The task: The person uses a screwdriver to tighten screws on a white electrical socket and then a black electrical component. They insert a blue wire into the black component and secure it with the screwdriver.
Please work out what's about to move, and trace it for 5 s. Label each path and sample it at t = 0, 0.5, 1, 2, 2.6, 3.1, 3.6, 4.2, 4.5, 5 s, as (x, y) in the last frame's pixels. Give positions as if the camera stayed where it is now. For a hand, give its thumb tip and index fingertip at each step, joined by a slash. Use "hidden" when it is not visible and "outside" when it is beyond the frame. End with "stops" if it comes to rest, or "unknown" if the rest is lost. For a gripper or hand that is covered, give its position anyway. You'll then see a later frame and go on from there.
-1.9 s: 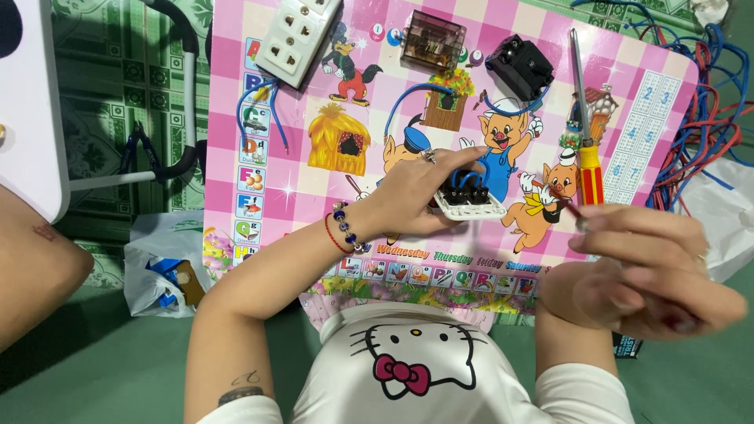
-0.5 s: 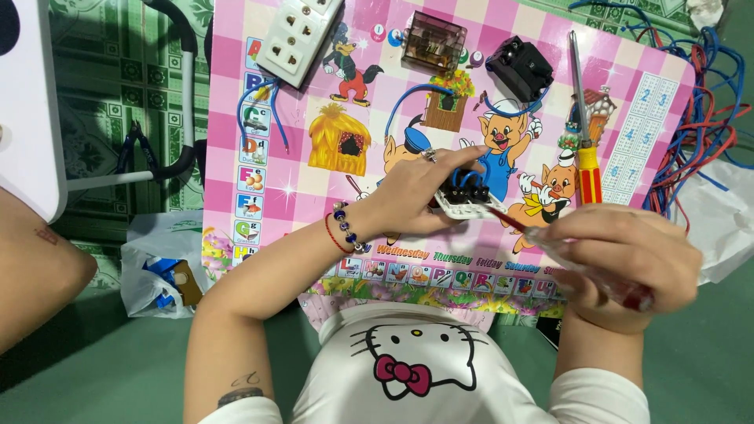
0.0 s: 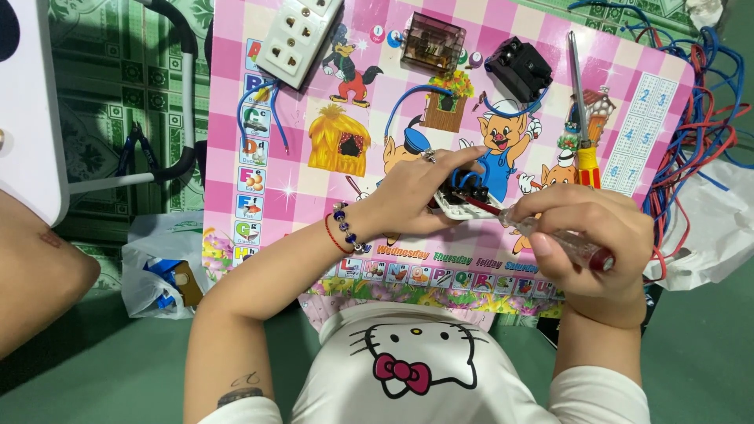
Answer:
clear and red tester screwdriver: (540, 231) (536, 221) (529, 216) (526, 230) stops
right hand: (530, 229)/(540, 233) (518, 217)/(570, 223) (516, 210)/(564, 210) (531, 224)/(557, 230) (521, 220)/(553, 221) (510, 230)/(548, 240) (514, 232)/(541, 236) (520, 226)/(544, 232) (521, 227)/(546, 228) (522, 233)/(562, 233)

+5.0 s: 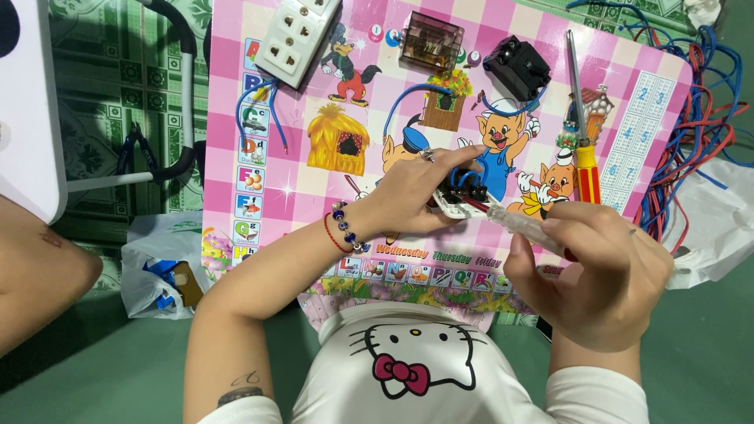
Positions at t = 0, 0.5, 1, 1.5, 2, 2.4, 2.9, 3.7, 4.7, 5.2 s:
white socket plate with black modules: (465, 200) (464, 200) (465, 200) (465, 200) (465, 199) (468, 201) (454, 204) (468, 200) (464, 218) (456, 208)
clear and red tester screwdriver: (521, 227) (524, 224) (514, 228) (504, 222) (488, 225) (524, 198) (570, 162) hidden hidden hidden
short blue jumper wire: (454, 175) (454, 176) (454, 176) (454, 176) (455, 176) (454, 177) (455, 177) (507, 112) (513, 121) (516, 126)
short blue jumper wire: (470, 174) (470, 173) (471, 173) (471, 173) (472, 173) (472, 174) (472, 174) (472, 173) (472, 188) (496, 152)
left hand: (468, 220)/(478, 150) (468, 219)/(477, 150) (469, 221)/(479, 150) (468, 219)/(479, 149) (458, 216)/(479, 151) (468, 220)/(478, 153) (459, 212)/(479, 154) (467, 219)/(481, 150) (454, 219)/(479, 167) (465, 194)/(487, 156)
right hand: (521, 232)/(560, 232) (543, 227)/(559, 223) (513, 233)/(532, 230) (514, 242)/(522, 237) (490, 245)/(493, 234) (575, 265)/(611, 214) (476, 187)/(474, 199) (501, 114)/(503, 108) (476, 199)/(475, 208) (505, 162)/(529, 135)

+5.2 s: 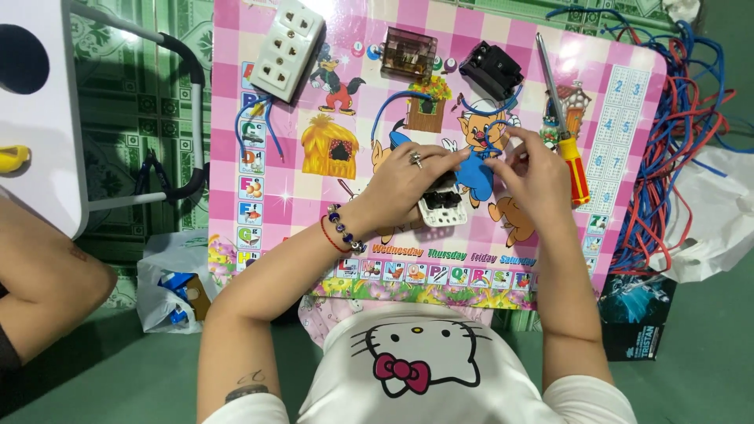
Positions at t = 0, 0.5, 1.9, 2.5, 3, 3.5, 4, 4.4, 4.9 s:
white socket plate with black modules: (442, 203) (448, 152) (445, 156) (448, 159) (422, 157) (422, 157) (422, 157) (438, 157) (382, 147)
clear and red tester screwdriver: hidden (552, 176) (553, 179) (561, 180) (558, 178) (559, 176) (559, 170) (555, 162) (547, 161)
black electrical component: (491, 71) (491, 71) (491, 71) (491, 71) (499, 81) (436, 193) (425, 207) stops
left hand: (450, 189)/(465, 151) (437, 184)/(460, 129) (448, 185)/(450, 118) (449, 191)/(468, 137) (472, 78)/(521, 53) (438, 216)/(439, 184) (442, 225)/(445, 183) (423, 184)/(459, 134) (381, 170)/(376, 112)
right hand: (489, 159)/(509, 132) (487, 151)/(484, 143) (493, 151)/(487, 153) (507, 161)/(503, 158) (506, 160)/(501, 159) (507, 155)/(501, 156) (500, 166)/(495, 168) (493, 170)/(487, 173) (491, 171)/(485, 173)

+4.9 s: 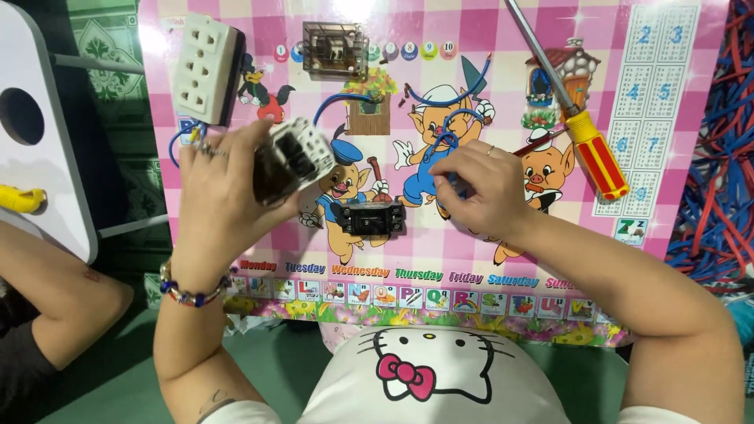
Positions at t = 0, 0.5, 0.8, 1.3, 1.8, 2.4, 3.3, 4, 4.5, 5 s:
white socket plate with black modules: (290, 161) (270, 169) stops
clear and red tester screwdriver: (518, 153) (514, 152) (513, 152) (517, 151) (514, 152) (488, 160) stops
black electrical component: (372, 219) (375, 219) (377, 204) (378, 216) (373, 214) (389, 216) (385, 220) stops
long blue wire: (333, 99) (333, 99) (333, 99) (333, 99) (380, 121) (506, 208) (486, 225) (488, 203) (478, 205) (464, 217)
left hand: (300, 186)/(267, 124) (356, 243)/(376, 195) (386, 261)/(369, 188) (387, 224)/(363, 183) (351, 121)/(351, 120) (403, 230)/(404, 199) (407, 235)/(397, 207) stops
right hand: (439, 173)/(434, 176) (430, 174)/(428, 176) (431, 175)/(427, 177) (433, 172)/(430, 173) (434, 174)/(432, 173) (475, 209)/(460, 205) (457, 223)/(454, 220) (462, 219)/(456, 231) (488, 199)/(467, 188) (467, 211)/(461, 219)

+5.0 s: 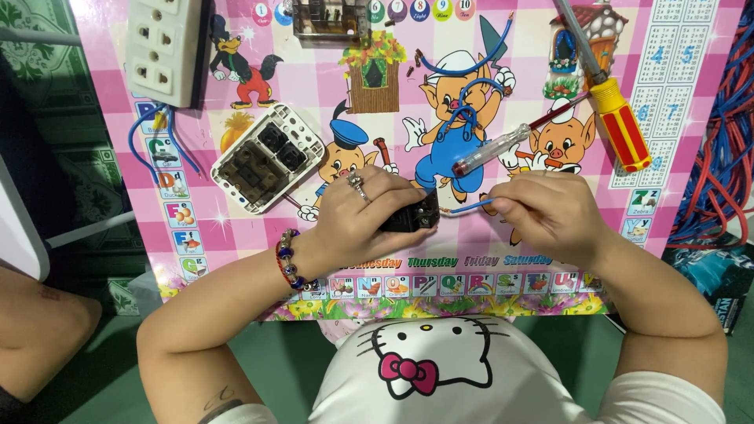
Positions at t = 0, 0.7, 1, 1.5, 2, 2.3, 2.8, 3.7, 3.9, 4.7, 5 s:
black electrical component: (409, 213) (409, 214) (408, 214) (395, 194) (385, 180) stops
long blue wire: (489, 201) (487, 204) (489, 213) (489, 221) (470, 236) (473, 231) (479, 226) (459, 241) (469, 236) (481, 217) (481, 215)
left hand: (432, 227)/(425, 196) (433, 228)/(426, 197) (433, 229)/(425, 198) (428, 225)/(421, 190) (432, 229)/(426, 220) (429, 228)/(429, 219) (434, 224)/(434, 212) (436, 230)/(433, 218) (433, 226)/(430, 218) (427, 214)/(425, 208) (443, 235)/(436, 213)
right hand: (495, 195)/(485, 203) (492, 199)/(486, 203) (485, 210)/(475, 206) (486, 226)/(480, 212) (469, 235)/(464, 224) (475, 231)/(469, 219) (483, 226)/(478, 215) (462, 241)/(458, 231) (470, 238)/(466, 224) (483, 220)/(480, 212) (486, 219)/(484, 215)

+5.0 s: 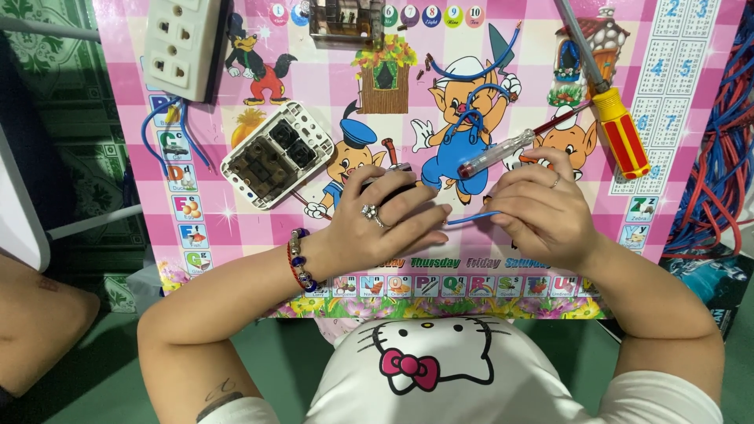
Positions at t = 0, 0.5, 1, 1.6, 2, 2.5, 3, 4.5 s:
black electrical component: (392, 179) (391, 180) (391, 179) (391, 180) (391, 179) (391, 180) (389, 180) (408, 200)
long blue wire: (488, 214) (486, 217) (486, 216) (485, 219) (489, 222) (489, 224) (487, 221) (475, 230)
left hand: (449, 234)/(443, 212) (442, 227)/(435, 222) (444, 229)/(436, 221) (443, 237)/(434, 228) (443, 233)/(433, 222) (441, 236)/(434, 228) (440, 231)/(433, 220) (437, 225)/(435, 199)

